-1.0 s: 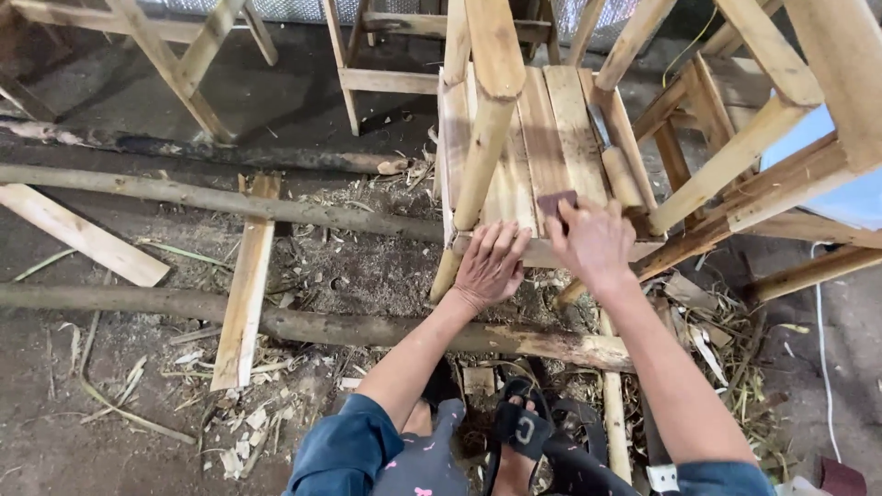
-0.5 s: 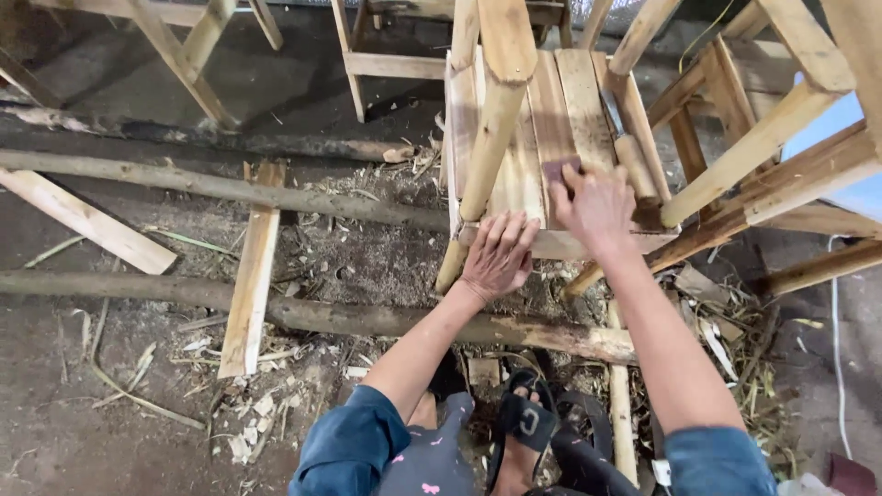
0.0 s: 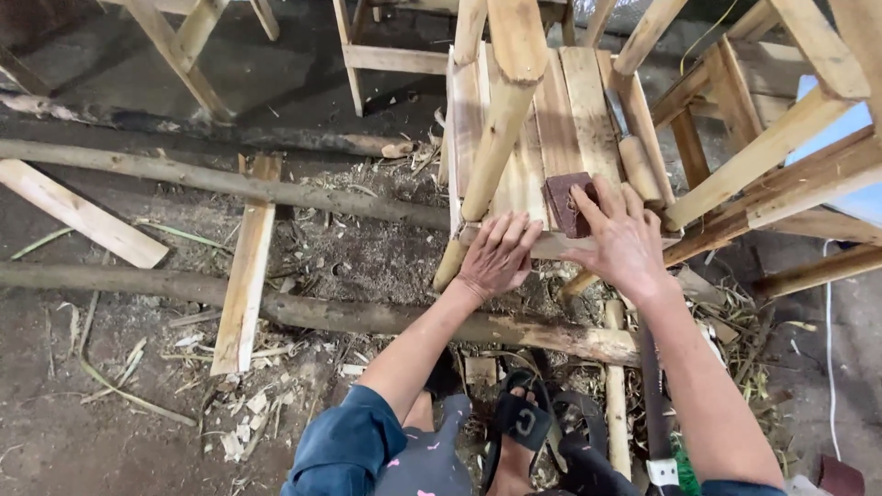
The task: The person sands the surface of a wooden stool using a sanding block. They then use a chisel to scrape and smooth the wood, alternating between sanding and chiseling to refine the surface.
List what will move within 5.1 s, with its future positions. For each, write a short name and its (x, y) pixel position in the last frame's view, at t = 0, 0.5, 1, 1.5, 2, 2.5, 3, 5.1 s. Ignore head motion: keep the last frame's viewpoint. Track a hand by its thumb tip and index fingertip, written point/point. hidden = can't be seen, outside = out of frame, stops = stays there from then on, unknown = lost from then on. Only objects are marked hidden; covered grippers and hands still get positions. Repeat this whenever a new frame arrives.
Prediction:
reddish-brown sandpaper piece: (571, 201) (573, 203) (584, 193) (556, 131) (572, 179) (576, 218) (568, 180) (639, 244)
left hand: (526, 249)/(542, 219) (527, 247)/(543, 218) (526, 247)/(541, 218) (528, 250)/(543, 219) (528, 251)/(544, 221) (528, 250)/(544, 221) (524, 250)/(539, 220) (250, 156)/(253, 150)
right hand: (562, 257)/(575, 191) (593, 230)/(571, 197) (591, 204)/(578, 191) (571, 148)/(553, 136) (594, 200)/(570, 180) (598, 233)/(583, 227) (581, 209)/(562, 183) outside

